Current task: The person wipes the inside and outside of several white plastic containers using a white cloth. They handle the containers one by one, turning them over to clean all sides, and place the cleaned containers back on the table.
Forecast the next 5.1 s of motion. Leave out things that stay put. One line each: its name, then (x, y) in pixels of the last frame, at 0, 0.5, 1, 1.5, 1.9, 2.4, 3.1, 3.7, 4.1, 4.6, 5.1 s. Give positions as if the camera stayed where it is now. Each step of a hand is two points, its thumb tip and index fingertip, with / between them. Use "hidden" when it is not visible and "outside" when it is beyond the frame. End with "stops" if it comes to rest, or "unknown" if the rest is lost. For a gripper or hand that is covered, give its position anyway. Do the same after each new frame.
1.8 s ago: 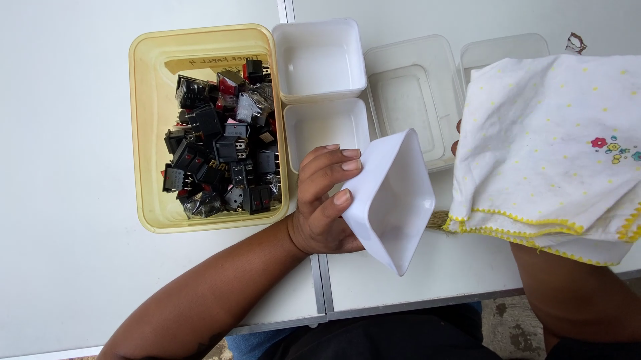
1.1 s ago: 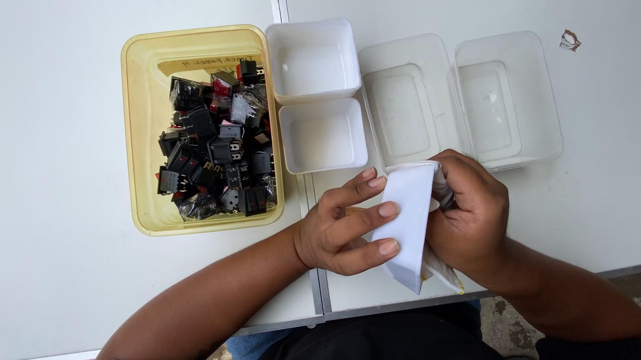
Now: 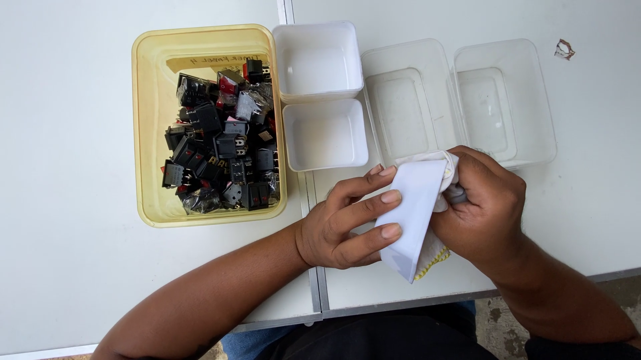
white square plastic container: (413, 216) (402, 201) (402, 202) (397, 206) (398, 194) (396, 195) (382, 186) (396, 198) (401, 202) (397, 198) (392, 197)
white cloth with yellow trim: (441, 200) (433, 208) (546, 154) (424, 204) (420, 251) (473, 223) (407, 183) (416, 169) (428, 180) (424, 171) (420, 186)
left hand: (401, 251)/(393, 231) (388, 225)/(375, 218) (399, 240)/(369, 186) (402, 236)/(380, 199) (392, 224)/(392, 205) (403, 234)/(382, 184) (395, 230)/(363, 157) (410, 240)/(384, 158) (409, 237)/(379, 153) (408, 246)/(384, 152) (405, 250)/(382, 140)
right hand: (433, 179)/(449, 196) (420, 174)/(421, 164) (621, 137)/(598, 128) (428, 169)/(408, 175) (422, 198)/(413, 190) (435, 215)/(415, 209) (408, 191)/(394, 199) (417, 158)/(409, 165) (409, 173)/(404, 176) (422, 161)/(412, 161) (418, 161)/(411, 155)

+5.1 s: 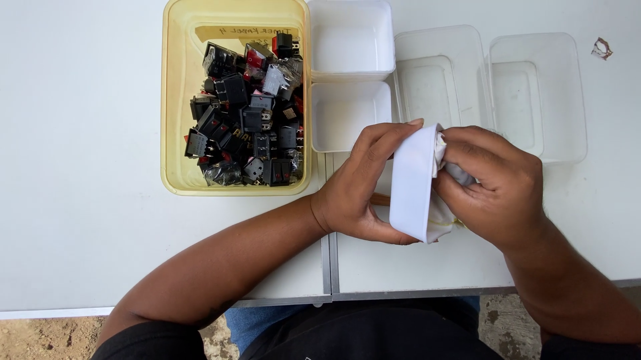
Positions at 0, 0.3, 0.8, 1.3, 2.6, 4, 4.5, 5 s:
white square plastic container: (417, 184) (414, 175) (429, 184) (426, 180) (401, 156) (421, 166) (424, 181) (444, 165)
white cloth with yellow trim: (446, 175) (431, 204) (449, 202) (467, 200) (443, 236) (552, 112) (476, 168) (488, 127)
left hand: (423, 239)/(413, 123) (426, 232)/(407, 126) (430, 223)/(422, 160) (430, 213)/(426, 162) (396, 204)/(351, 102) (431, 214)/(390, 119) (436, 216)/(430, 154) (429, 227)/(401, 120)
right hand: (446, 150)/(440, 142) (424, 208)/(419, 206) (437, 194)/(428, 189) (446, 181)/(436, 163) (454, 179)/(431, 164) (607, 108)/(614, 66) (463, 199)/(457, 180) (499, 152)/(487, 147)

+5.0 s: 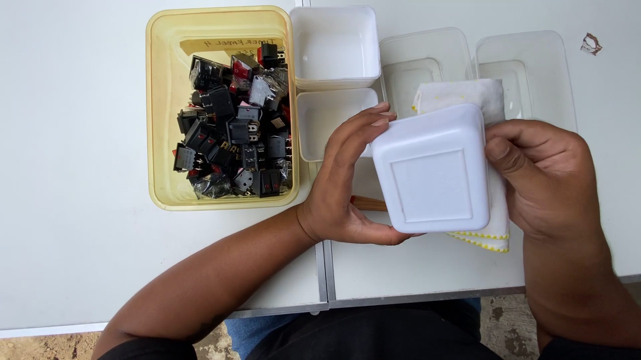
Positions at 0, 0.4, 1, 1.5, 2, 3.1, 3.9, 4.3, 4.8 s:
white square plastic container: (433, 170) (421, 164) (422, 165) (476, 293) (461, 273) (457, 264) (455, 260) (455, 260) (431, 216)
white cloth with yellow trim: (476, 130) (509, 105) (517, 100) (541, 98) (485, 77) (482, 59) (486, 55) (537, 60) (577, 74)
clear rectangular plastic container: (426, 72) (426, 72) (425, 95) (434, 124) (423, 92) (421, 85) (423, 77) (422, 72) (422, 72)
clear rectangular plastic container: (526, 88) (526, 88) (525, 61) (525, 91) (521, 85) (512, 79) stops
left hand: (420, 233)/(385, 129) (415, 210)/(394, 136) (419, 212)/(406, 145) (421, 294)/(450, 282) (420, 285)/(459, 274) (413, 286)/(459, 255) (413, 282)/(458, 251) (410, 284)/(458, 250) (397, 257)/(427, 170)
right hand: (488, 155)/(476, 150) (504, 144)/(513, 146) (512, 136)/(537, 130) (582, 115)/(542, 100) (463, 96)/(485, 120) (463, 84)/(472, 87) (465, 79)/(471, 83) (546, 63)/(544, 66) (614, 70)/(588, 76)

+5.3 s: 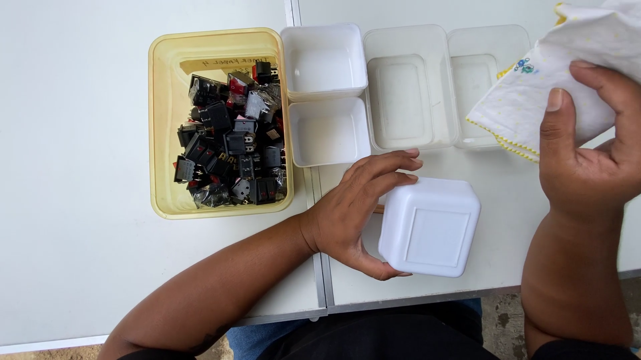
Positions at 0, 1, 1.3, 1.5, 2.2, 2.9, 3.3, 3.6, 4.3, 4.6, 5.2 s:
white square plastic container: (429, 227) (385, 185) (391, 182) (379, 178) (390, 181) (375, 159) (372, 159) (377, 167) (389, 196) (395, 208) (408, 211)
white cloth with yellow trim: (551, 75) (431, 148) (422, 143) (403, 161) (408, 140) (409, 190) (416, 151) (407, 137) (390, 162) (400, 158) (427, 171)
left hand: (404, 272)/(416, 184) (398, 234)/(362, 143) (405, 229)/(363, 142) (398, 227)/(363, 145) (403, 227)/(363, 144) (397, 218)/(331, 134) (401, 213)/(332, 137) (402, 222)/(339, 142) (400, 213)/(357, 148) (409, 231)/(388, 177) (419, 207)/(427, 208)
right hand: (558, 92)/(555, 84) (450, 182)/(415, 183) (446, 178)/(404, 186) (436, 202)/(391, 208) (443, 165)/(406, 176) (449, 210)/(403, 210) (439, 196)/(402, 190) (433, 181)/(393, 185) (418, 168)/(398, 167) (447, 156)/(416, 154) (466, 162)/(435, 171)

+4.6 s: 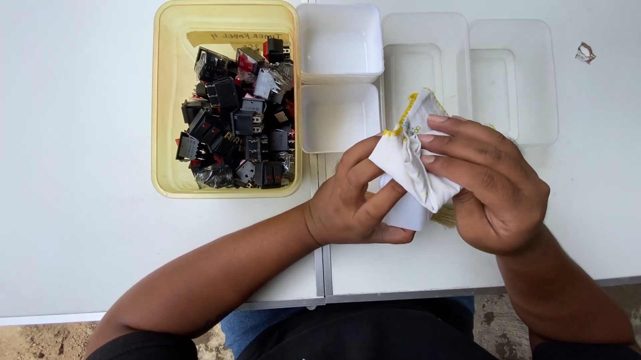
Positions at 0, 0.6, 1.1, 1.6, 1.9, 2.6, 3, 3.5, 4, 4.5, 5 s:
white square plastic container: (405, 202) (420, 206) (438, 189) (437, 192) (437, 188) (412, 154) (421, 159) (376, 99) (348, 113) (344, 115) (341, 117)
white cloth with yellow trim: (416, 150) (443, 166) (450, 145) (454, 146) (469, 126) (569, 200) (526, 225) (396, 170) (363, 174) (382, 187) (403, 201)
left hand: (416, 226)/(401, 170) (430, 203)/(440, 204) (427, 212)/(440, 219) (419, 213)/(435, 219) (420, 212)/(435, 218) (418, 213)/(371, 147) (422, 221)/(364, 140) (431, 285)/(433, 282) (420, 283)/(433, 271) (416, 277)/(391, 263) (411, 276)/(385, 260)
right hand: (464, 151)/(434, 147) (485, 158)/(451, 166) (485, 155)/(466, 141) (508, 149)/(512, 126) (499, 147)/(509, 120) (600, 138)/(543, 134) (493, 172)/(468, 155) (391, 134)/(395, 129) (360, 153)/(356, 139) (367, 161)/(372, 131) (378, 178)/(375, 138)

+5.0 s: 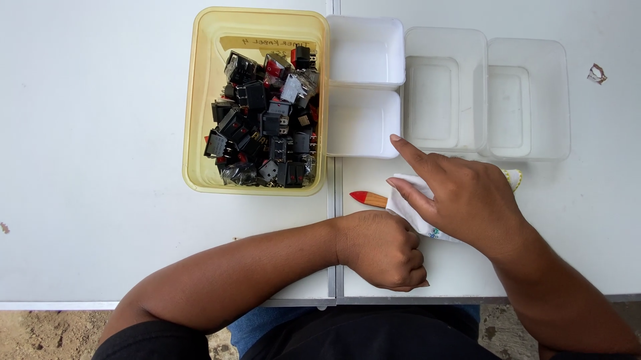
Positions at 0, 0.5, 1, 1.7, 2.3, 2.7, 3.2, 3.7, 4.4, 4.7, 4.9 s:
white cloth with yellow trim: (421, 205) (489, 168) (454, 110) (447, 98) (585, 157) (552, 204) (581, 201) (488, 184) (507, 175) (494, 160) (473, 153)
white square plastic container: (366, 50) (366, 50) (363, 48) (365, 36) (481, 123) (454, 202) (450, 207) (472, 243) (469, 220) (467, 215) (471, 222)
left hand: (425, 279)/(399, 263) (424, 281)/(399, 262) (415, 256)/(399, 257) (421, 276)/(398, 259) (432, 213)/(427, 182) (441, 240)/(426, 174) (438, 254)/(436, 197) (442, 252)/(466, 235) (438, 249)/(464, 220) (443, 239)/(467, 213) (455, 228)/(477, 226)
right hand: (396, 182)/(395, 143) (446, 107)/(445, 118) (387, 79)/(382, 75) (396, 51)/(402, 61) (525, 142)/(498, 146) (502, 200)/(476, 214) outside/(610, 159) (526, 206)/(497, 214) (605, 159)/(553, 148) (504, 157)/(474, 170) (504, 146)/(469, 165)

